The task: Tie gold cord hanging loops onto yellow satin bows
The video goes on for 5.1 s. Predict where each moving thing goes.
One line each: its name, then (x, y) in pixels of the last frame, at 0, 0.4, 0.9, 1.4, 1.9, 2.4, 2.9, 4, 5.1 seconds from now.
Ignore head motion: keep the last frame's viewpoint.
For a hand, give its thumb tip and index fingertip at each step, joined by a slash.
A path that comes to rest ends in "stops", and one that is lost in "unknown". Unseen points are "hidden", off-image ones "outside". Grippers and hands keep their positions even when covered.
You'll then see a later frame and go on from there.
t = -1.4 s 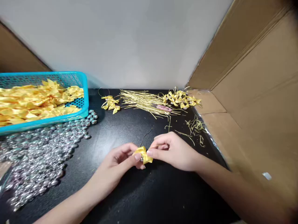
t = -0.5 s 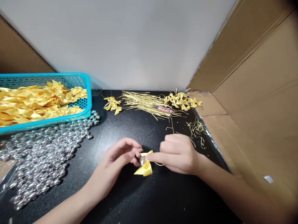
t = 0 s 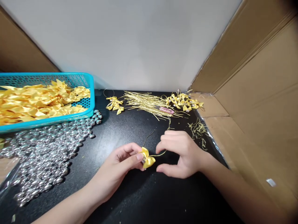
yellow satin bow with silver bell: (147, 159) (148, 161) (146, 157) (148, 161) (146, 161) (87, 131) (111, 171) (143, 199) (143, 199)
short gold cord piece: (148, 137) (148, 137) (148, 137) (148, 137) (148, 137) (148, 137) (148, 137) (166, 148) (139, 203)
long thin gold thread: (162, 153) (169, 130) (168, 130) (169, 130) (168, 131) (145, 123) (146, 140) (146, 152) (146, 152)
left hand: (146, 155)/(145, 161) (148, 158)/(147, 153) (146, 156)/(144, 148) (150, 160)/(151, 151) (148, 159)/(148, 150) (89, 131)/(87, 124) (105, 187)/(122, 176) (124, 195)/(129, 186) (139, 180)/(135, 198)
right hand: (153, 170)/(157, 157) (152, 156)/(172, 159) (151, 149)/(169, 157) (150, 154)/(172, 148) (151, 145)/(174, 144) (193, 116)/(199, 125) (176, 108)/(176, 112) (174, 133)/(175, 135) (151, 181)/(148, 190)

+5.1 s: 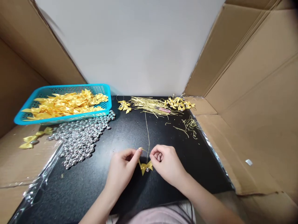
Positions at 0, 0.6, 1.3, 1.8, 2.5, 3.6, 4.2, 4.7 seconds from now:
short gold cord piece: (145, 151) (144, 161) (143, 160) (143, 161) (145, 167) (146, 170) (149, 173) (151, 174)
left hand: (144, 150)/(141, 164) (140, 159)/(139, 161) (141, 164)/(137, 168) (141, 163)/(139, 168) (145, 166)/(140, 168) (145, 166)/(138, 166) (148, 167)/(140, 166) (149, 169)/(142, 170)
right hand: (152, 156)/(151, 160) (149, 165)/(152, 165) (152, 167)/(155, 166) (150, 166)/(154, 166) (151, 165)/(154, 166) (150, 167)/(153, 167) (150, 163)/(152, 164) (150, 167)/(156, 166)

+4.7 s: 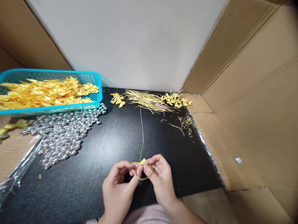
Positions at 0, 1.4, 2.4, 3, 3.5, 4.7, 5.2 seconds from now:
yellow satin bow with silver bell: (141, 164) (141, 164) (141, 164) (141, 164) (141, 164) (147, 153) (147, 153)
short gold cord piece: (144, 178) hidden (147, 172) (150, 167) (150, 165) stops
left hand: (142, 169)/(134, 169) (167, 87)/(165, 87) (140, 165)/(138, 170) (144, 158)/(144, 164) (145, 161)/(147, 159) (147, 156)/(146, 160) (149, 156)/(146, 158)

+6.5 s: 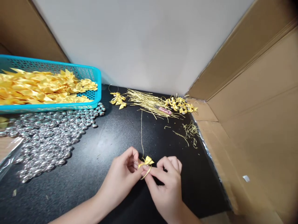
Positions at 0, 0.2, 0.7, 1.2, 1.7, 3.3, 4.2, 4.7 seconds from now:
yellow satin bow with silver bell: (147, 163) (144, 165) (144, 153) (138, 125) (138, 127) (139, 133) (144, 138) (145, 139)
short gold cord piece: (146, 172) (145, 165) (144, 156) (137, 123) (136, 125) (139, 133) (142, 138) (142, 139)
long thin gold thread: (142, 133) (142, 133) (144, 130) (163, 135) (179, 134) hidden (150, 140) (150, 141)
left hand: (146, 166)/(136, 165) (146, 167)/(136, 169) (143, 154)/(131, 149) (139, 126)/(125, 122) (140, 128)/(129, 125) (144, 134)/(145, 128) (148, 138)/(150, 132) (147, 139)/(149, 133)
right hand: (148, 169)/(145, 172) (148, 165)/(143, 159) (147, 158)/(147, 166) (202, 146)/(194, 151) (241, 130)/(231, 123) unknown

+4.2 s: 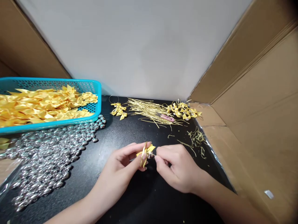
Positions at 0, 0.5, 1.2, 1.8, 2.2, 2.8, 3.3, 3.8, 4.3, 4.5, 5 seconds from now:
yellow satin bow with silver bell: (146, 154) (146, 155) (147, 155) (148, 155) (149, 155) (151, 158) (151, 158) (149, 158) (149, 159) stops
short gold cord piece: (144, 154) (144, 155) (144, 155) (145, 155) (143, 162) (144, 166) (143, 166) (142, 162) (144, 159) stops
long thin gold thread: (153, 155) (153, 157) (153, 157) (154, 157) (161, 147) (158, 153) (157, 155) (157, 158) (157, 159) (158, 157) (159, 157)
left hand: (150, 154)/(152, 146) (150, 156)/(152, 147) (149, 155)/(151, 147) (150, 156)/(151, 146) (151, 157)/(149, 154) (153, 159)/(151, 162) (154, 161)/(150, 166) (151, 159)/(151, 162) (151, 158)/(152, 155) stops
right hand: (158, 159)/(168, 169) (157, 162)/(169, 170) (158, 161)/(170, 170) (159, 160)/(171, 170) (157, 154)/(174, 159) (154, 161)/(168, 159) (151, 160)/(166, 159) (161, 160)/(173, 170) (160, 161)/(174, 172) (161, 159)/(175, 171) (163, 157)/(176, 169)

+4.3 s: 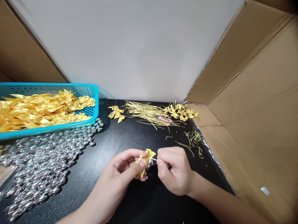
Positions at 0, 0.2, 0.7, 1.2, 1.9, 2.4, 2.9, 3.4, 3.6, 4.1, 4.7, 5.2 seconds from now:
yellow satin bow with silver bell: (147, 161) (147, 161) (148, 162) (147, 162) (149, 165) (150, 164) (151, 165) (150, 165) (149, 165) (147, 160) (143, 162) (142, 155)
short gold cord piece: (142, 161) (143, 161) (143, 162) (142, 163) (143, 166) (138, 169) (140, 168) (141, 168) (142, 168) (140, 163) (143, 161) (139, 158)
long thin gold thread: (155, 160) (156, 159) (157, 158) (153, 161) (156, 157) (152, 174) (152, 176) hidden hidden hidden hidden (144, 169)
left hand: (148, 160)/(150, 157) (149, 160)/(150, 156) (149, 161)/(150, 155) (149, 161)/(151, 156) (150, 164)/(152, 159) (150, 167)/(147, 170) (151, 168)/(150, 169) (151, 167)/(152, 164) (151, 165)/(152, 162) (148, 161)/(149, 157) (151, 162)/(153, 159) (148, 155)/(150, 150)
right hand: (158, 162)/(171, 173) (159, 160)/(172, 171) (160, 158)/(173, 169) (157, 163)/(171, 173) (158, 164)/(170, 172) (156, 161)/(169, 169) (155, 162)/(167, 171) (154, 162)/(163, 172) (153, 161)/(158, 172) (151, 155)/(152, 164) (144, 161)/(143, 165) (155, 155)/(154, 159)

